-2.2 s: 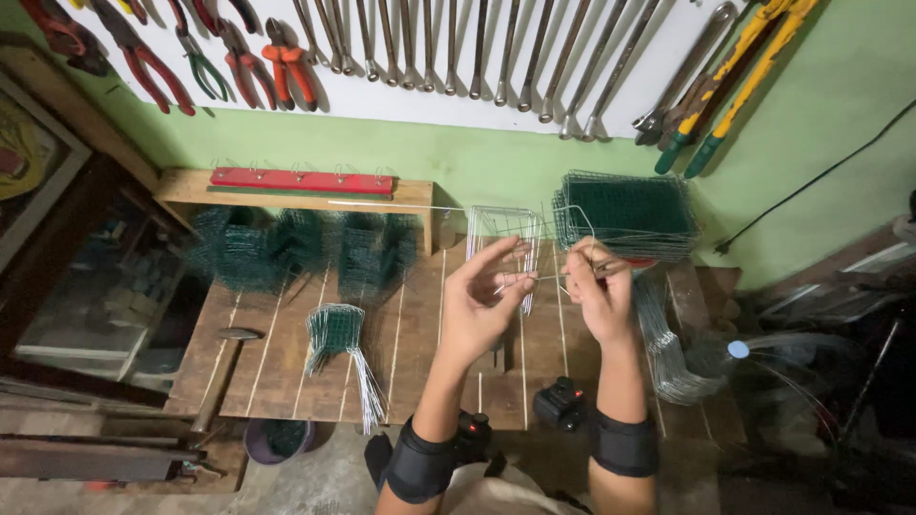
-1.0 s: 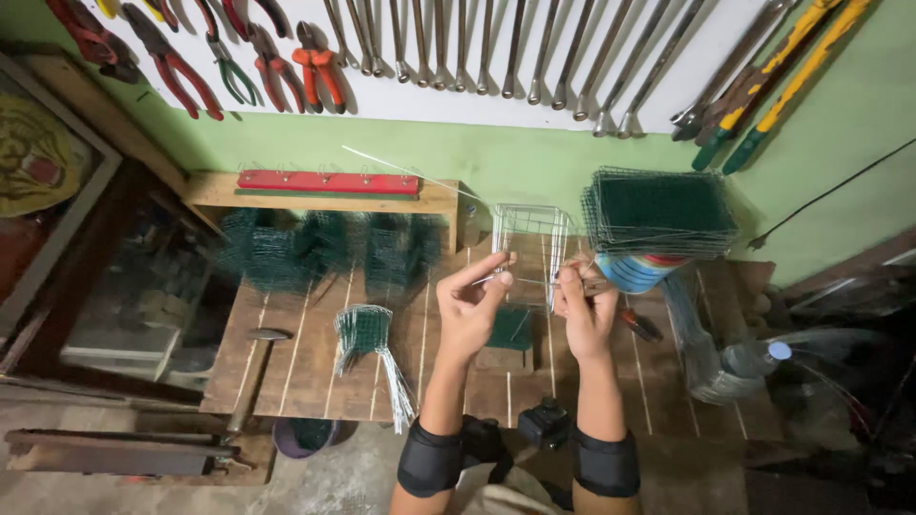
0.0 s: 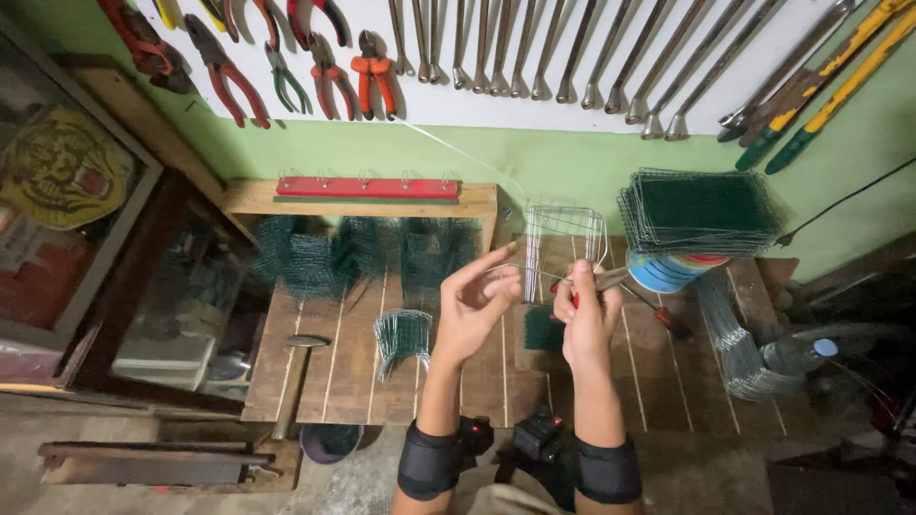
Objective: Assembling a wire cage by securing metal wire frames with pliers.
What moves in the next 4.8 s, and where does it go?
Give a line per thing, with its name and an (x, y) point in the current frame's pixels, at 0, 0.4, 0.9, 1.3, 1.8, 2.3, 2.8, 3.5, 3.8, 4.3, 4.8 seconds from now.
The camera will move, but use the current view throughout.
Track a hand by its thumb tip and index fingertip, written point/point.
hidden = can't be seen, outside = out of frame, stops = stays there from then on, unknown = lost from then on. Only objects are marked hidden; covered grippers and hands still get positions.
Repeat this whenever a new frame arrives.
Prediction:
bent silver wire frame: (551, 246) (531, 254) (520, 252) (521, 251) (530, 247) (524, 252) (522, 257) (521, 256) (527, 257) (520, 260) (526, 264)
red and black needle-nose pliers: (590, 286) (570, 293) (561, 298) (559, 297) (565, 285) (554, 292) (553, 298) (556, 299) (560, 296) (556, 307) (556, 308)
left hand: (515, 288)/(507, 252) (501, 292)/(489, 261) (495, 286)/(468, 287) (493, 283)/(455, 272) (508, 293)/(413, 263) (502, 292)/(491, 276) (505, 297)/(496, 271) (511, 301)/(506, 267) (520, 305)/(507, 260) (516, 297)/(501, 265) (507, 302)/(500, 264)
right hand: (582, 264)/(570, 278) (563, 270)/(550, 288) (545, 280)/(537, 283) (544, 277)/(535, 293) (556, 264)/(545, 284) (534, 276)/(535, 302) (536, 282)/(536, 304) (541, 282)/(532, 296) (547, 279)/(539, 295) (533, 290)/(529, 310) (534, 291)/(526, 303)

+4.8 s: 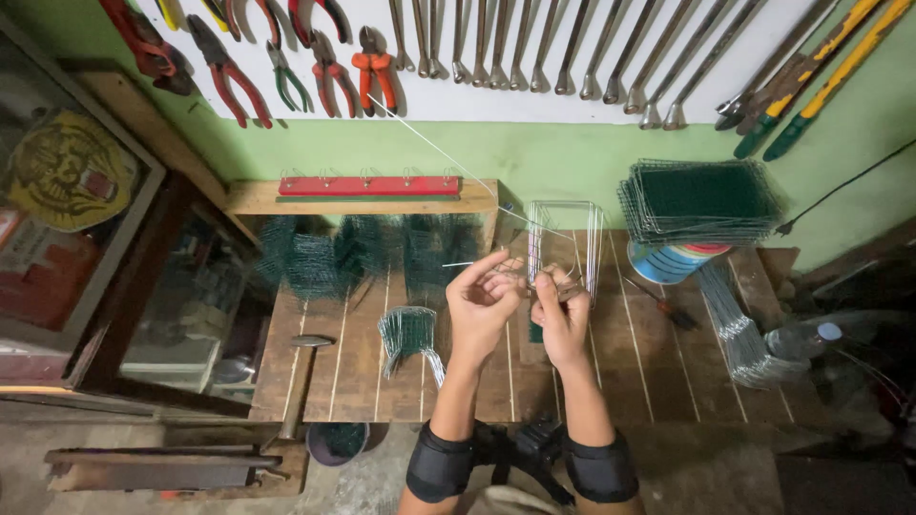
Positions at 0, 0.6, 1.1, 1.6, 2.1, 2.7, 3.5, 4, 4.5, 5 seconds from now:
bent silver wire frame: (532, 250) (530, 247) (539, 243) (540, 276) (550, 273) (635, 248) (561, 241) (553, 242) (545, 246) (543, 247)
red and black needle-nose pliers: (564, 293) (561, 288) (564, 285) (602, 283) (614, 280) (655, 286) (599, 293) (588, 290) stops
left hand: (515, 289)/(506, 252) (515, 284)/(504, 250) (520, 281)/(514, 246) (520, 284)/(516, 235) (515, 257)/(491, 245) (589, 273)/(585, 243) (525, 262)/(510, 250) (515, 269)/(503, 248) (504, 270)/(490, 256) (516, 279)/(511, 246)
right hand: (542, 277)/(533, 289) (539, 276)/(535, 294) (546, 272)/(542, 288) (600, 254)/(575, 250) (579, 276)/(577, 283) (658, 263)/(653, 268) (588, 274)/(582, 273) (578, 270)/(568, 272) (566, 274)/(558, 276) (573, 271)/(562, 273)

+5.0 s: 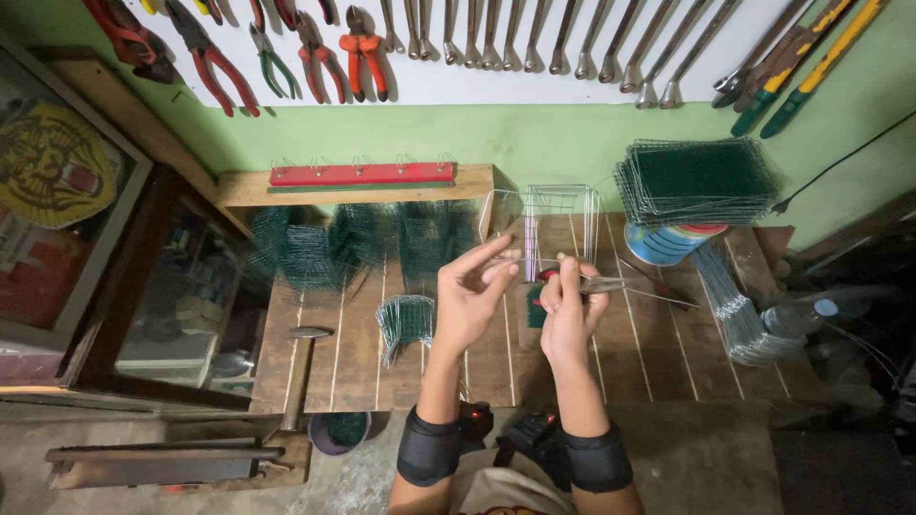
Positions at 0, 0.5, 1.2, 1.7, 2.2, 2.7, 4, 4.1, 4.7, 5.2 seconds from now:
left hand: (514, 270)/(508, 237) (514, 277)/(505, 239) (520, 265)/(508, 242) (512, 269)/(511, 238) (530, 271)/(516, 243) (522, 274)/(512, 248) (541, 279)/(536, 240) (542, 279)/(535, 238) (544, 276)/(540, 248) (543, 271)/(536, 242)
right hand: (571, 261)/(560, 264) (567, 266)/(558, 266) (567, 273)/(564, 275) (575, 268)/(569, 271) (577, 274)/(575, 277) (576, 277)/(571, 277) (574, 272)/(566, 273) (575, 272)/(567, 273) (573, 283)/(568, 280) (569, 279)/(563, 277)

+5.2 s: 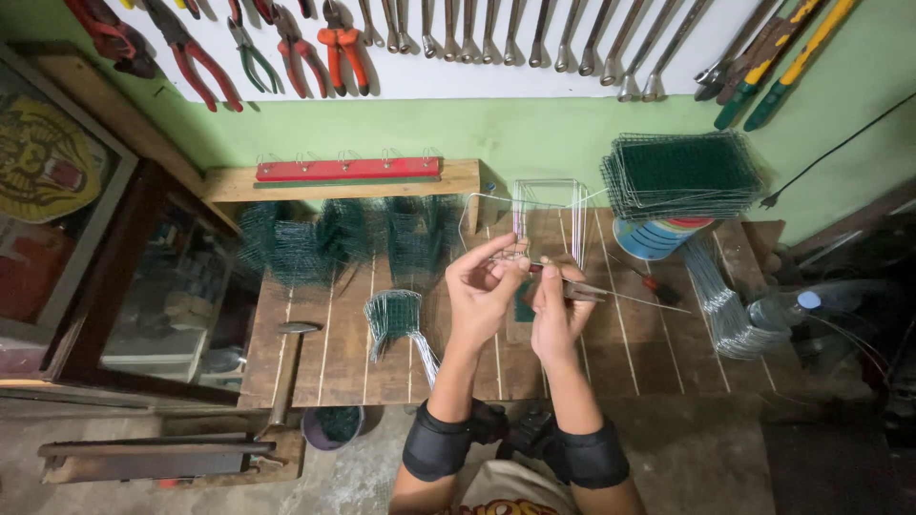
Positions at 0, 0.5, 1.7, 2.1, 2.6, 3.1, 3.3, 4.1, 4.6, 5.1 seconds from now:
bent silver wire frame: (521, 235) (516, 235) (523, 230) (514, 234) (510, 237) (509, 237) (509, 237) (537, 270) (527, 281) (528, 306)
red and black needle-nose pliers: (570, 289) (565, 287) (568, 285) (567, 281) (561, 290) (561, 288) (558, 286) (581, 294) (590, 297) (577, 317)
left hand: (522, 264)/(516, 234) (510, 261)/(505, 233) (519, 265)/(515, 226) (532, 276)/(524, 235) (521, 268)/(516, 241) (518, 271)/(517, 240) (517, 267)/(516, 241) (481, 251)/(494, 221) (493, 265)/(488, 232) (490, 312)/(487, 284)
right hand: (550, 272)/(545, 270) (544, 269)/(537, 268) (549, 265)/(542, 262) (551, 264)/(540, 263) (540, 273)/(534, 281) (543, 272)/(542, 277) (541, 271)/(538, 276) (555, 280)/(550, 276) (583, 290)/(571, 280) (554, 306)/(547, 308)

